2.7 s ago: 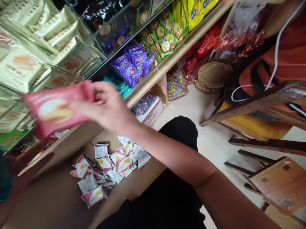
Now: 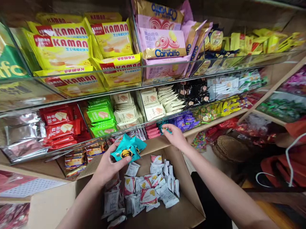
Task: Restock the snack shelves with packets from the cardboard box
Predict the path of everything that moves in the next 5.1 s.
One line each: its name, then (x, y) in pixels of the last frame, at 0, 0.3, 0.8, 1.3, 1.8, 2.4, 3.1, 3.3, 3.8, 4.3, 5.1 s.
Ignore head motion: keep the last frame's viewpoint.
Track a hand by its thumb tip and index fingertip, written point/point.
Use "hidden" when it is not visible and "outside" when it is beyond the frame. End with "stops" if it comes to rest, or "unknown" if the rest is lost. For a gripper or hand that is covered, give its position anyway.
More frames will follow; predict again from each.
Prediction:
bunch of teal snack packets: (128, 149) (130, 170) (120, 172) (94, 154) (98, 155) (98, 154) (98, 155) (98, 155) (98, 155) (99, 155) (146, 174)
pink snack packet: hidden (153, 157) (150, 165) (163, 127) (153, 127) (153, 128) (156, 128) (155, 129) (152, 126) stops
left hand: (130, 159)/(125, 145) (118, 178)/(127, 174) (106, 172)/(120, 163) (96, 158)/(95, 151) (99, 159)/(97, 149) (100, 157)/(99, 149) (100, 158)/(99, 150) (100, 158)/(99, 151) (100, 158)/(99, 150) (100, 158)/(98, 149) (146, 171)/(144, 156)
right hand: (161, 132)/(160, 128) (151, 168)/(151, 147) (154, 170)/(155, 157) (165, 126)/(166, 124) (153, 125)/(154, 122) (156, 124)/(158, 125) (160, 128)/(161, 126) (159, 127)/(161, 127) (159, 122)/(160, 121) (160, 124)/(160, 123) (151, 182)/(151, 154)

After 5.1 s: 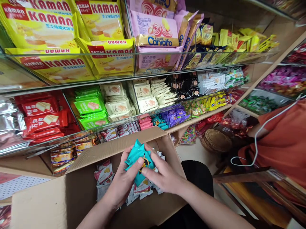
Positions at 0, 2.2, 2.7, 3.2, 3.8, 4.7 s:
bunch of teal snack packets: (139, 162) hidden hidden (102, 143) (104, 143) (125, 153)

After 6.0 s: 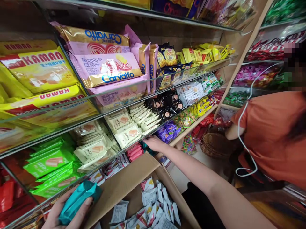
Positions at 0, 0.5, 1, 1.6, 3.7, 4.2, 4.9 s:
bunch of teal snack packets: hidden hidden (81, 200) (105, 200) hidden hidden (92, 190)
right hand: (148, 143)/(144, 144) (147, 150)/(145, 139) (146, 150)/(147, 138) (133, 197)/(134, 178) (147, 151)/(148, 136) (144, 148)/(145, 137) (151, 148)/(150, 138)

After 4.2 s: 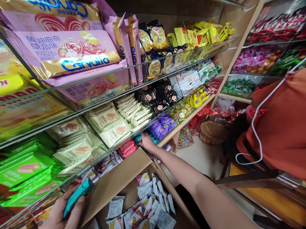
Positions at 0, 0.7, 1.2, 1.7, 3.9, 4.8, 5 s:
bunch of teal snack packets: hidden (76, 194) (136, 193) (144, 141) hidden hidden hidden
right hand: (138, 144)/(139, 132) (144, 144)/(144, 134) (138, 198)/(137, 177) (146, 142)/(146, 136) (128, 223)/(123, 215) outside outside

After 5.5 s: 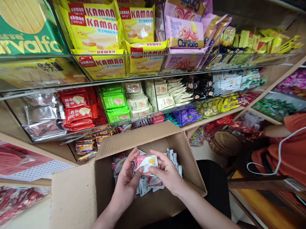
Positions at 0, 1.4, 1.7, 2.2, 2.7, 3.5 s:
white and pink snack packet: (146, 163) hidden (187, 130) (169, 129) (167, 124) hidden
open cardboard box: (147, 179) (142, 177) (145, 174) (147, 171) (151, 177) (147, 169)
left hand: (142, 169)/(140, 155) (118, 154)/(126, 149) (117, 154)/(127, 147) (115, 157)/(128, 148) (118, 163)/(128, 153) (130, 148)/(130, 144)

